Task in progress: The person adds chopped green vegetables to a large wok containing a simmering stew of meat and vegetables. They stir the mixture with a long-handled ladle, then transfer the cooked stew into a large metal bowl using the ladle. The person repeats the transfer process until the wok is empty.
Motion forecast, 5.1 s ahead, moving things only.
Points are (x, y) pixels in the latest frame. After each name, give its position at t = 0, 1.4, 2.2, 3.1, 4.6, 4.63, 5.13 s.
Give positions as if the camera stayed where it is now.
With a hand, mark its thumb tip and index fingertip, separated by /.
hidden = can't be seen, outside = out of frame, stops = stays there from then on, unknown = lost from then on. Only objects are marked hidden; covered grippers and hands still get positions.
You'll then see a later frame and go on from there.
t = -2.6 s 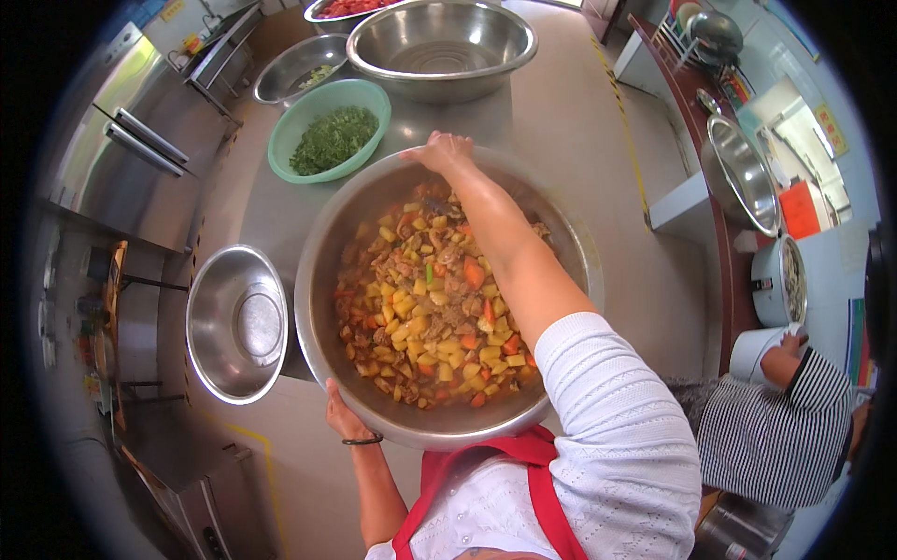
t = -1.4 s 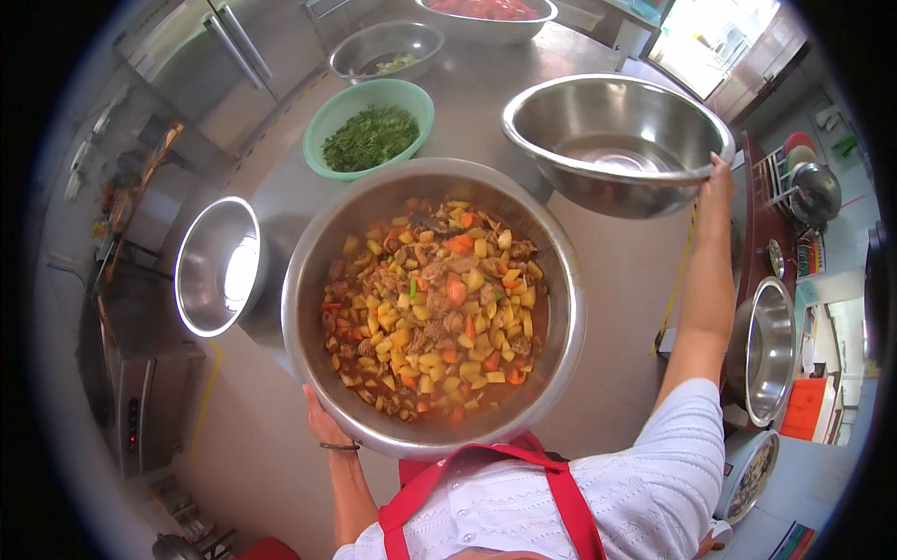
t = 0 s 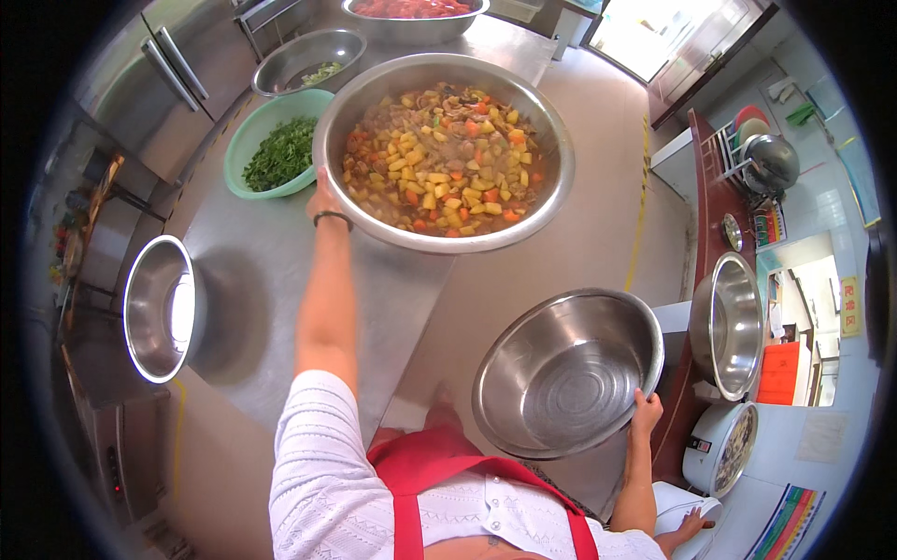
large steel basin: (568, 372) (453, 96) (103, 490) (164, 509) (225, 506) stops
large metal ladle: hidden hidden outside hidden (91, 441) (88, 438) (118, 426)
left hand: (315, 166)/(330, 180) (388, 319)/(426, 307) (211, 428)/(209, 403) (301, 520)/(297, 502) outside outside (91, 464)/(104, 466)
right hand: (637, 387)/(641, 400) outside unknown

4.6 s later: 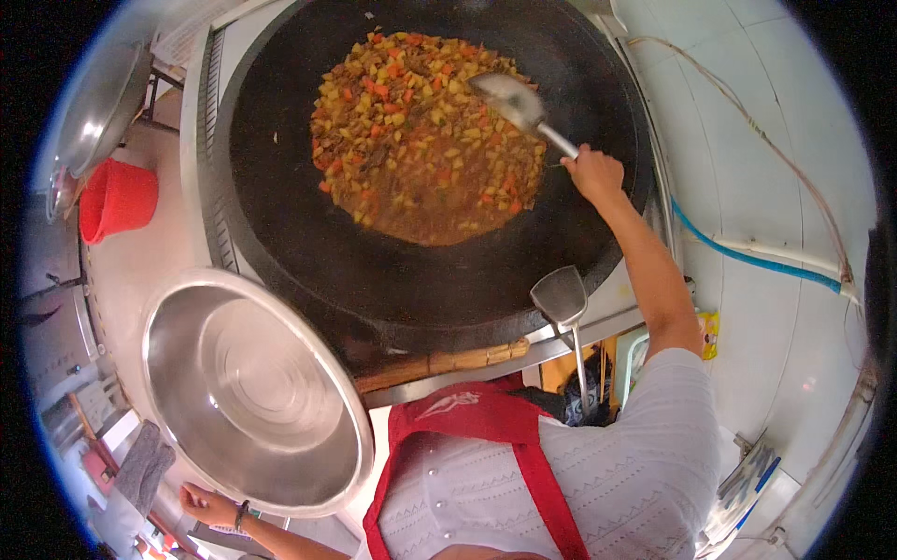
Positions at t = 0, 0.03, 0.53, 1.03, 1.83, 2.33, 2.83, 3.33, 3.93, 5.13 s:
large metal ladle: (516, 105) (527, 101) (493, 149) (419, 153) (405, 173) (332, 311) (273, 370) (245, 293) (547, 172) (367, 186)
left hand: (192, 485)/(186, 490) (180, 474)/(172, 477) (445, 160)/(421, 179) (454, 167)/(454, 175) (478, 222)/(476, 235) (426, 469)/(441, 434) (310, 446)/(340, 405) (357, 423)/(349, 405) (528, 268)/(516, 281) (433, 237)/(425, 256)
right hand: (560, 167)/(580, 169) (569, 154)/(590, 159) (507, 203)/(512, 204) (451, 204)/(450, 208) (475, 285)/(468, 269) (431, 483)/(441, 481) (372, 480)/(368, 459) (379, 438)/(376, 421) (576, 237)/(585, 230) (415, 278)/(415, 269)

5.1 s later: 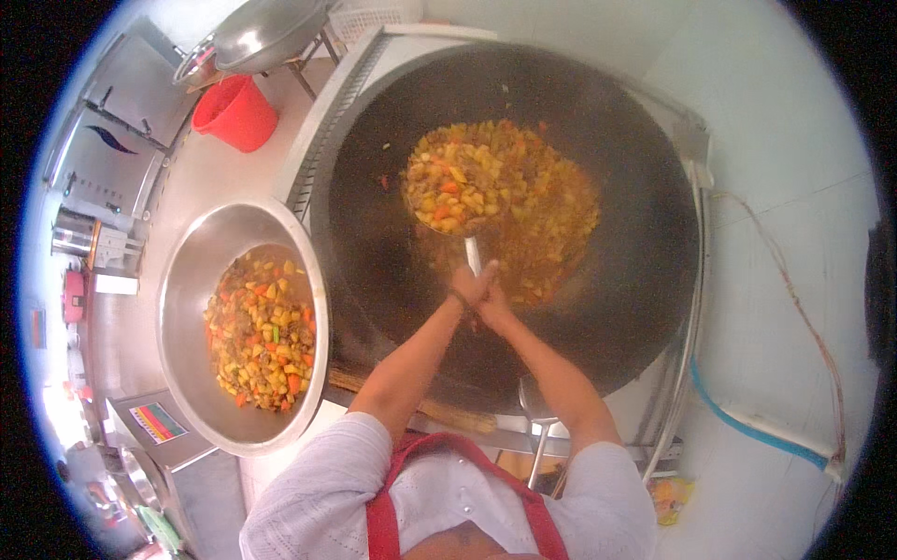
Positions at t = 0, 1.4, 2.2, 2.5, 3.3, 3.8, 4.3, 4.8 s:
large metal ladle: (457, 207) (224, 310) (621, 239) (512, 230) (489, 214) (544, 247) (375, 324) (424, 243)
left hand: (495, 263)/(481, 280) (279, 359)/(315, 357) (593, 291)/(581, 313) (525, 260)/(529, 269) (523, 256)/(512, 269) (605, 322)/(596, 333) (457, 341)/(470, 336) (501, 302)/(518, 319)
right hand: (466, 291)/(469, 286) (349, 390)/(321, 364) (619, 308)/(630, 305) (500, 286)/(516, 280) (508, 290)/(509, 273) (570, 375)/(579, 379) (475, 403)/(478, 388) (519, 359)/(525, 329)

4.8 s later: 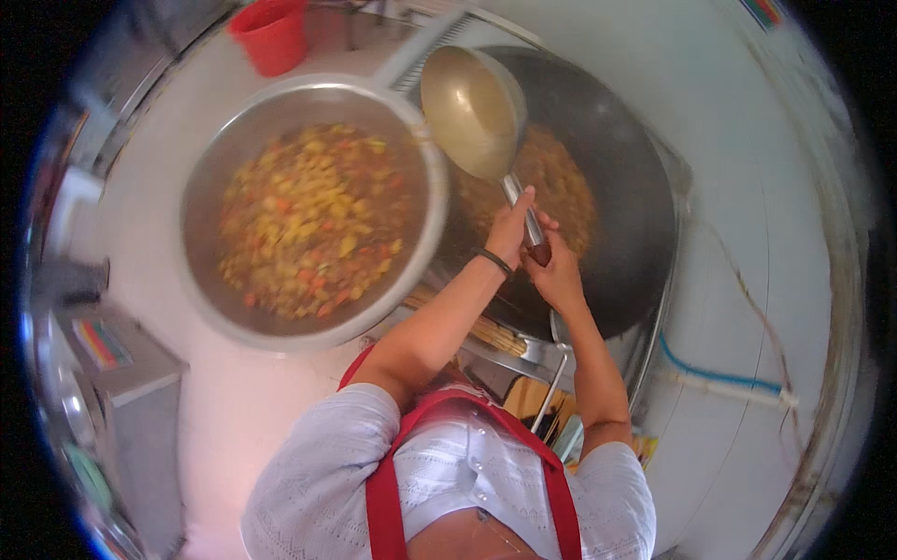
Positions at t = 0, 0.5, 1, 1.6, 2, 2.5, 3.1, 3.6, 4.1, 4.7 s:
large metal ladle: (478, 123) (598, 246) (485, 200) (482, 167) (535, 163) (383, 166) (466, 119) (597, 233) (499, 194) (467, 155)
left hand: (531, 188)/(538, 211) (574, 271)/(556, 286) (488, 235)/(485, 241) (504, 221)/(496, 231) (566, 245)/(560, 248) (473, 224)/(479, 234) (518, 189)/(519, 206) (563, 257)/(546, 268) (503, 225)/(502, 232) (485, 209)/(476, 221)
right hand: (528, 256)/(538, 229) (599, 300)/(605, 299) (472, 256)/(475, 251) (489, 252)/(490, 258) (540, 277)/(547, 282) (462, 287)/(472, 289) (508, 249)/(516, 223) (596, 288)/(607, 285) (486, 246)/(490, 241) (467, 233)/(470, 227)

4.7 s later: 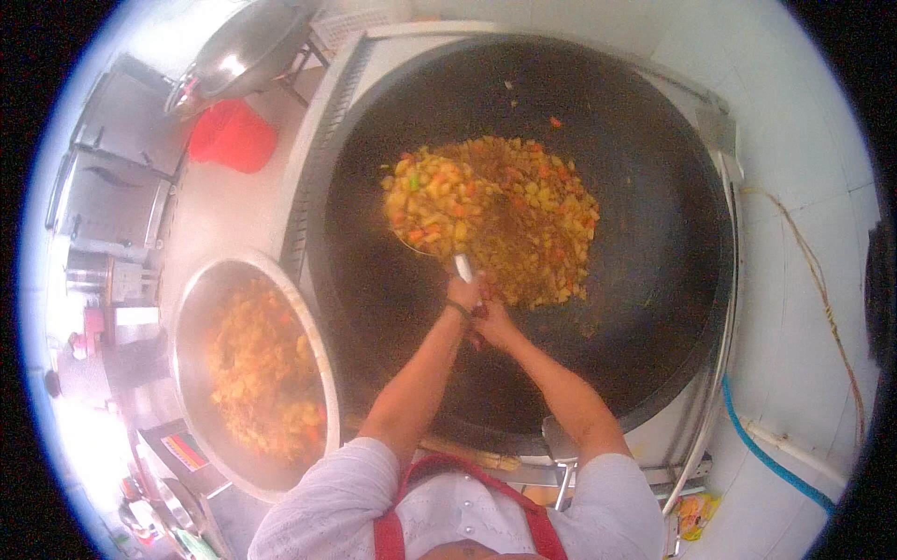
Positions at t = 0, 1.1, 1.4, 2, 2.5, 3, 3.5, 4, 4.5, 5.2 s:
large metal ladle: (442, 217) (274, 350) (264, 291) (631, 228) (477, 206) (431, 205) (352, 287) (246, 355) (474, 235) (545, 227)
left hand: (484, 270)/(480, 284) (331, 383)/(358, 385) (338, 347)/(366, 360) (559, 295)/(547, 319) (487, 257)/(491, 273) (477, 263)/(475, 274) (441, 384)/(453, 386) (316, 407)/(339, 413) (440, 413)/(433, 377) (227, 505)/(234, 515)
right hand: (465, 314)/(468, 304) (390, 441)/(391, 413) (412, 397)/(405, 362) (630, 295)/(640, 295) (476, 277)/(481, 277) (462, 310)/(465, 311) (439, 434)/(450, 438) (377, 445)/(363, 417) (500, 373)/(508, 364) (551, 307)/(558, 304)

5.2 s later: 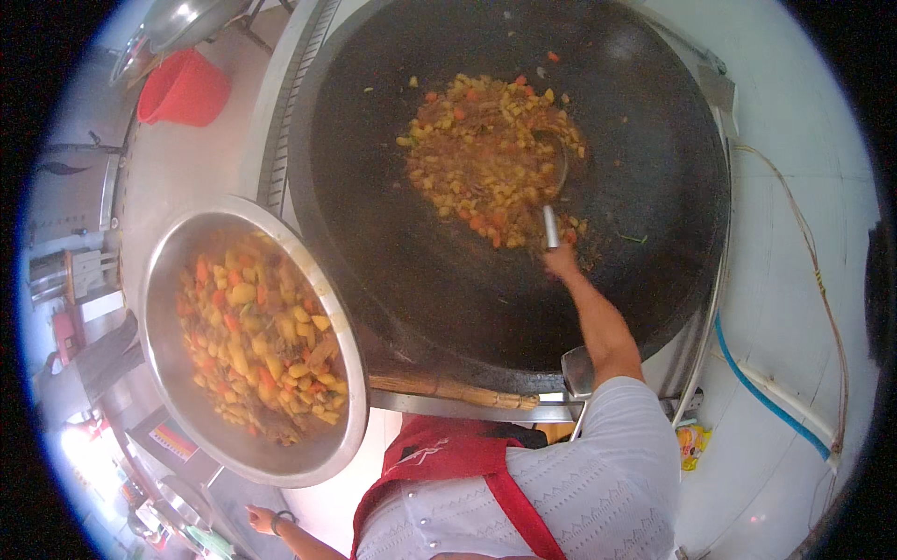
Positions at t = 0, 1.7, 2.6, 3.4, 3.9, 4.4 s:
large steel basin: (255, 340) (265, 355) (257, 347) (254, 360) (264, 353) (266, 352)
large metal ladle: (535, 174) (234, 278) (577, 166) (420, 159) (313, 342) (229, 300)
left hand: (244, 503)/(251, 510) (249, 443)/(257, 432) (236, 474)/(248, 466) (238, 466)/(248, 454) (250, 445)/(259, 429) (251, 445)/(263, 430)
right hand: (543, 254)/(549, 251) (430, 360)/(435, 346) (573, 238)/(581, 234) (450, 265)/(458, 268) (449, 430)/(465, 423) (429, 380)/(425, 360)

